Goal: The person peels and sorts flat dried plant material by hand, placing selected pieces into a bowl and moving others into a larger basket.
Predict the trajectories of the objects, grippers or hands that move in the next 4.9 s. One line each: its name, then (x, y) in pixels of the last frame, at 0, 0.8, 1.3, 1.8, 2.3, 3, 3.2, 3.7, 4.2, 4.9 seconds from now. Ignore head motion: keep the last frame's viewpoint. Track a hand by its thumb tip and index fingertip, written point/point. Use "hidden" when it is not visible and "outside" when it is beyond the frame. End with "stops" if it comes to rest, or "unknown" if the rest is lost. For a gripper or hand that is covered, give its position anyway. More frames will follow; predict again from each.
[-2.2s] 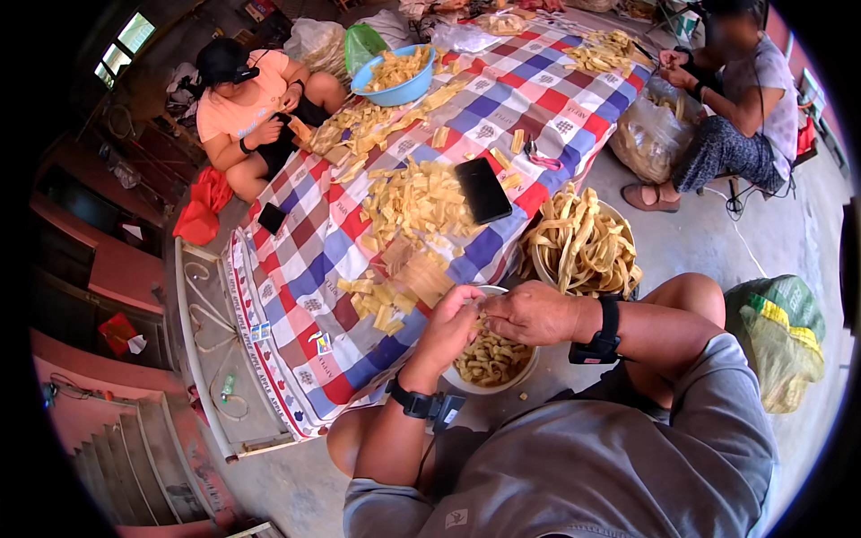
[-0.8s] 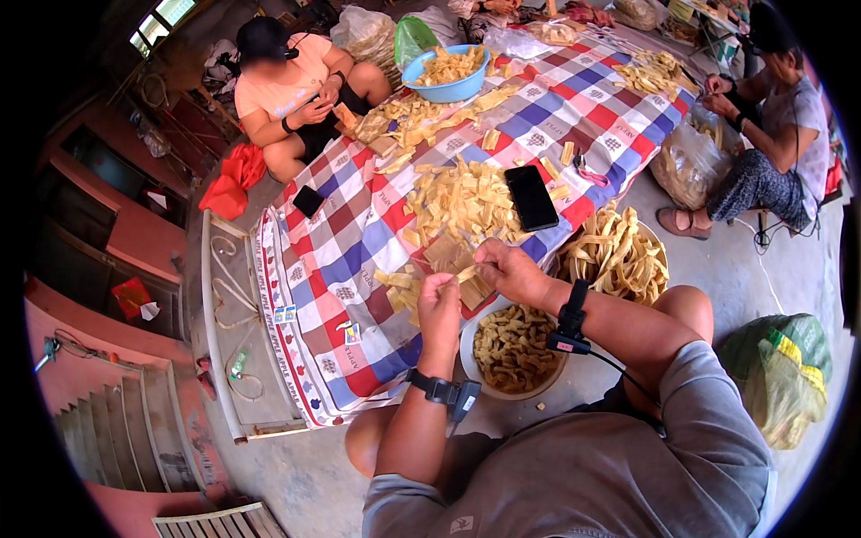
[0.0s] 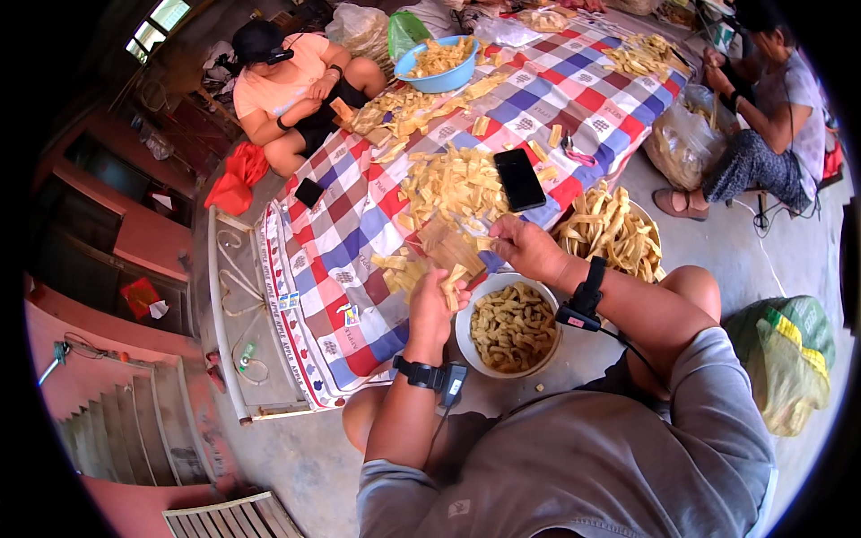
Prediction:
pale yellow flat strip: hidden (541, 298) (556, 287) (557, 287) (538, 309) (535, 305) (537, 303) (526, 308) (550, 314) (528, 307)
left hand: (432, 267)/(445, 272) (555, 320)/(541, 281) (542, 315)/(540, 302) (537, 294)/(551, 277) (520, 286)/(539, 271) (518, 325)/(534, 322) (530, 312)/(532, 306) (536, 317)/(548, 305) (548, 321)/(556, 298) (525, 317)/(529, 292)
right hand: (496, 245)/(496, 236) (535, 274)/(525, 264) (577, 261)/(569, 257) (580, 290)/(568, 295) (554, 299)/(547, 291) (564, 282)/(554, 278) (559, 278)/(555, 272) (544, 301)/(541, 301) (543, 302)/(550, 335) (555, 294)/(558, 287)

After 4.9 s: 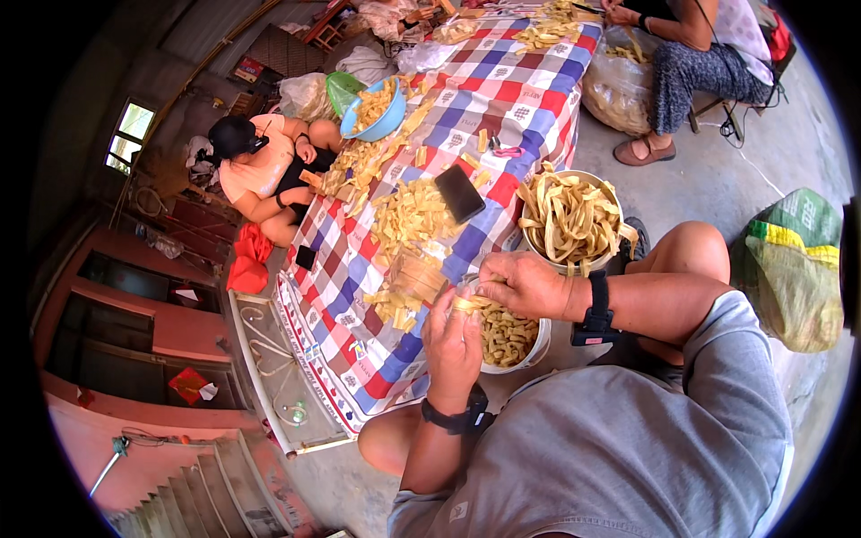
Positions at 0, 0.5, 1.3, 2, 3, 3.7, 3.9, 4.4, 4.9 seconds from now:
pale yellow flat strip: (467, 305) (467, 303) (479, 309) (478, 314) (490, 325) (462, 296) (465, 308) (447, 304) (427, 292)
left hand: (468, 314)/(466, 292) (478, 311)/(478, 295) (483, 310)/(486, 302) (481, 327)/(471, 292) (495, 312)/(496, 308) (444, 300)/(453, 290) (453, 296)/(461, 287) (439, 285)/(442, 279) (414, 287)/(412, 283)
right hand: (485, 289)/(489, 282) (481, 301)/(475, 295) (488, 308)/(463, 285) (490, 317)/(495, 308) (483, 308)/(487, 301) (483, 293)/(488, 294) (483, 301)/(483, 300) (455, 306)/(450, 298) (439, 286)/(443, 284)

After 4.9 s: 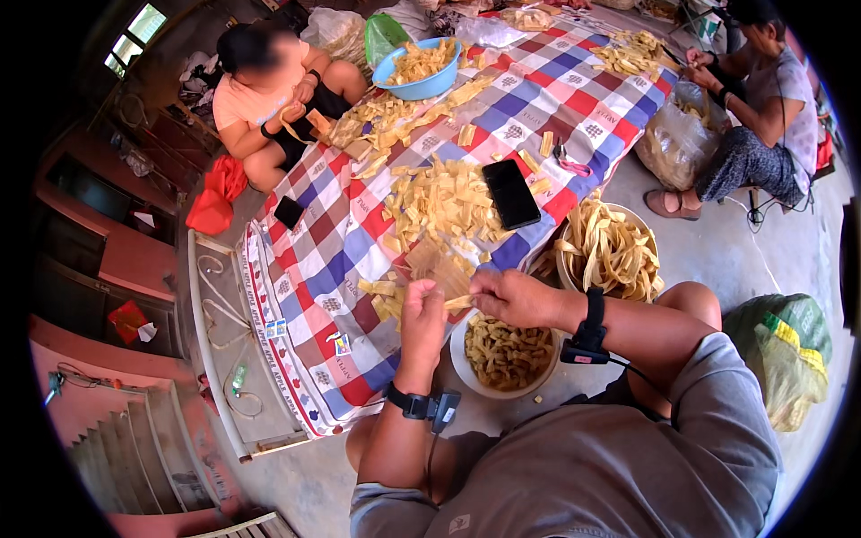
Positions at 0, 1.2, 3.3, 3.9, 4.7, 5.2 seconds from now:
pale yellow flat strip: hidden hidden (486, 311) (481, 304) (500, 289) (496, 300)
left hand: (441, 291)/(438, 285) (438, 293)/(435, 290) (465, 303)/(483, 291) (472, 320)/(486, 314) (496, 314)/(497, 307) (482, 310)/(494, 296)
right hand: (478, 301)/(481, 298) (467, 282)/(467, 273) (493, 304)/(486, 297) (502, 293)/(500, 297) (511, 264)/(509, 255) (495, 294)/(496, 296)

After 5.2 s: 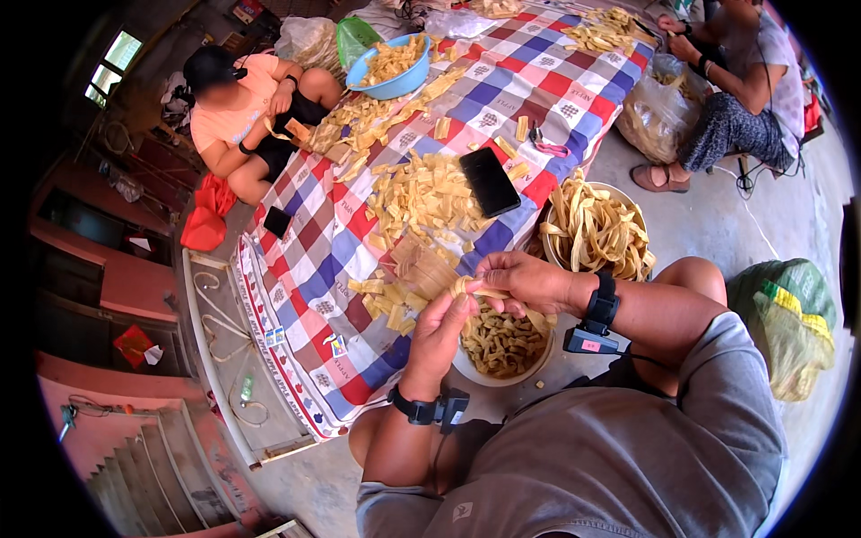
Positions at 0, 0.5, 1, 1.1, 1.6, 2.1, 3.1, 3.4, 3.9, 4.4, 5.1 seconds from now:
pale yellow flat strip: (478, 289) (491, 304) (473, 290) (472, 287) (458, 279) (477, 288) (487, 298) (476, 303) (485, 307) (486, 284) (477, 290)
left hand: (464, 300)/(476, 285) (492, 311)/(498, 289) (478, 305)/(476, 280) (477, 302)/(473, 275) (471, 290)/(471, 272) (487, 301)/(490, 285) (487, 304)/(491, 293) (476, 296)/(473, 289) (485, 302)/(479, 289) (483, 310)/(463, 266) (468, 296)/(462, 287)
right hand: (476, 283)/(478, 285) (477, 308)/(491, 340) (484, 279)/(489, 279) (486, 277)/(494, 270) (487, 292)/(488, 285) (494, 289)/(485, 271) (498, 306)/(470, 266) (494, 307)/(475, 270) (490, 296)/(483, 283) (499, 252)/(498, 260) (498, 291)/(495, 292)

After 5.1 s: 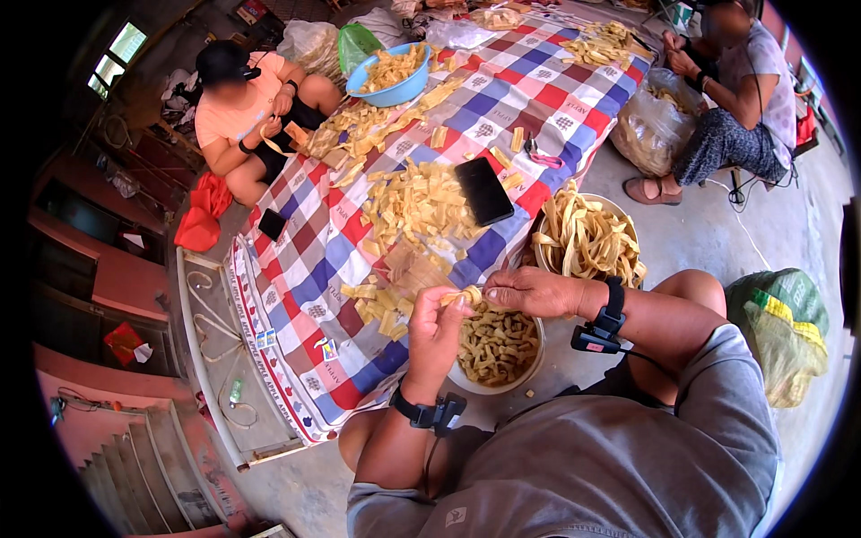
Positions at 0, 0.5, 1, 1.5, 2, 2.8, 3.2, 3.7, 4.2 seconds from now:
pale yellow flat strip: (470, 296) (479, 301) (482, 319) (481, 321) (466, 321) (433, 290) (426, 282) (423, 307) (467, 272)
left hand: (461, 302)/(455, 292) (462, 312)/(460, 301) (476, 314)/(479, 307) (479, 307)/(477, 302) (451, 308)/(448, 296) (419, 294)/(414, 291) (416, 289)/(416, 285) (410, 292)/(414, 292) (459, 313)/(459, 326)
right hand: (490, 298)/(488, 299) (496, 297)/(499, 300) (500, 317)/(501, 305) (491, 327)/(491, 317) (484, 328)/(486, 321) (452, 288)/(450, 280) (445, 275)/(443, 267) (463, 279)/(460, 271) (484, 284)/(472, 263)

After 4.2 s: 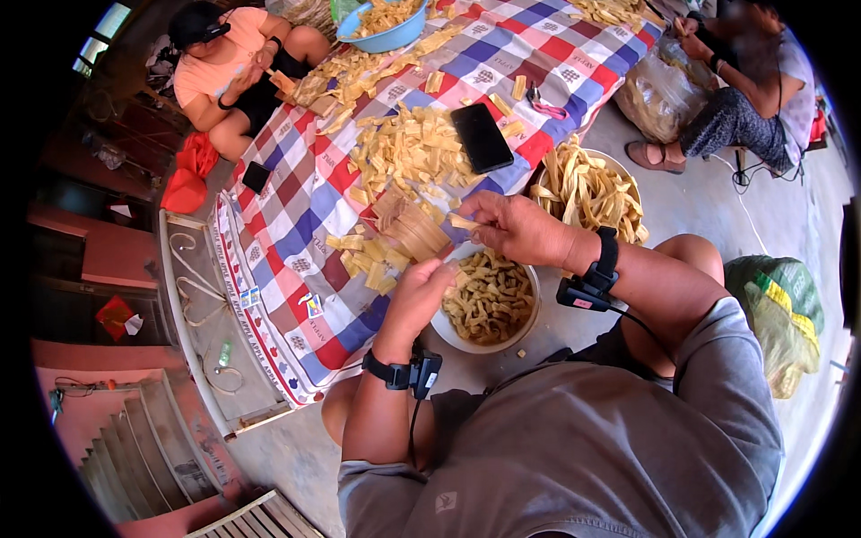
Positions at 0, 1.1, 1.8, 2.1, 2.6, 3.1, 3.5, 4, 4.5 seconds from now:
pale yellow flat strip: hidden (478, 246) (454, 264) (454, 253) (470, 241) (458, 266) (480, 259) (485, 266) (475, 241)
left hand: (452, 267)/(452, 280) (468, 266)/(476, 260) (444, 266)/(466, 249) (444, 272)/(463, 267) (467, 265)/(483, 263) (455, 261)/(471, 246) (471, 261)/(479, 240) (469, 264)/(475, 243) (461, 257)/(455, 226)
right hand: (480, 236)/(468, 212) (484, 223)/(484, 233) (466, 257)/(454, 245) (477, 246)/(474, 250) (479, 222)/(478, 216) (468, 246)/(469, 254) (469, 258)/(469, 286) (472, 265)/(472, 296) (486, 231)/(488, 228)

